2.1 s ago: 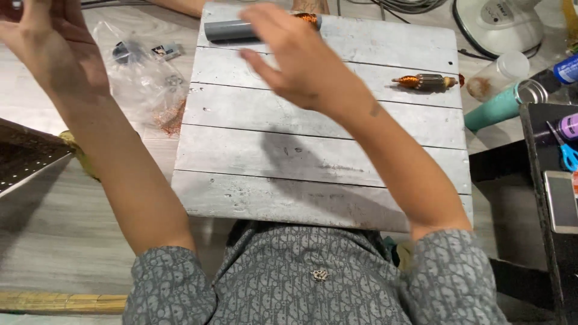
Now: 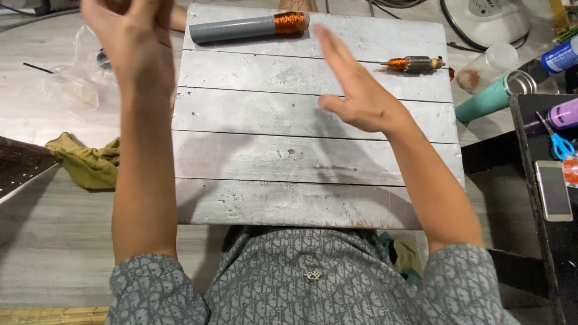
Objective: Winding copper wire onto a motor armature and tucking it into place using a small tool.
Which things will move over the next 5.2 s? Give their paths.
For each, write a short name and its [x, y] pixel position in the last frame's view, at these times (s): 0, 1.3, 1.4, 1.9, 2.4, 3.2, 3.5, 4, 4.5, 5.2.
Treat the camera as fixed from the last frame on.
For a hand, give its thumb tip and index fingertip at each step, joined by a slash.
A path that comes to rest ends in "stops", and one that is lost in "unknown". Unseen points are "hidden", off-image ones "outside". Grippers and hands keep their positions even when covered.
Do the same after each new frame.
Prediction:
copper-wound motor armature: hidden [309, 83] [318, 96] [307, 78] [302, 82] [317, 113] [309, 85] [315, 107] [304, 89] [312, 96]
left hand: outside [313, 95]/[312, 74] [320, 109]/[323, 87] [309, 94]/[307, 70] [306, 100]/[301, 68] [317, 126]/[322, 101] [313, 102]/[307, 72] [316, 120]/[318, 93] [308, 104]/[305, 80] [314, 111]/[313, 86]
right hand: [324, 107]/[315, 37] [359, 60]/[348, 64] [360, 62]/[349, 68] [326, 109]/[318, 122] [300, 140]/[294, 142] [343, 93]/[335, 97] [316, 122]/[314, 125] [333, 93]/[328, 92] [338, 94]/[325, 100] [344, 84]/[336, 91]

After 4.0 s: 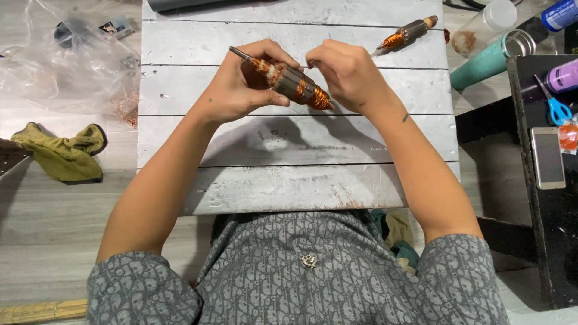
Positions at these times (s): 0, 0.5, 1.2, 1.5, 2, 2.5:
copper-wound motor armature: [292, 84] [278, 63] [288, 71] [269, 64] [288, 82] [273, 68]
left hand: [294, 99]/[293, 67] [285, 80]/[279, 52] [292, 88]/[289, 59] [271, 83]/[272, 46] [292, 98]/[291, 65] [280, 87]/[277, 57]
right hand: [313, 65]/[308, 65] [318, 67]/[303, 75] [323, 54]/[315, 64] [283, 98]/[279, 98] [327, 54]/[317, 60] [309, 83]/[297, 90]

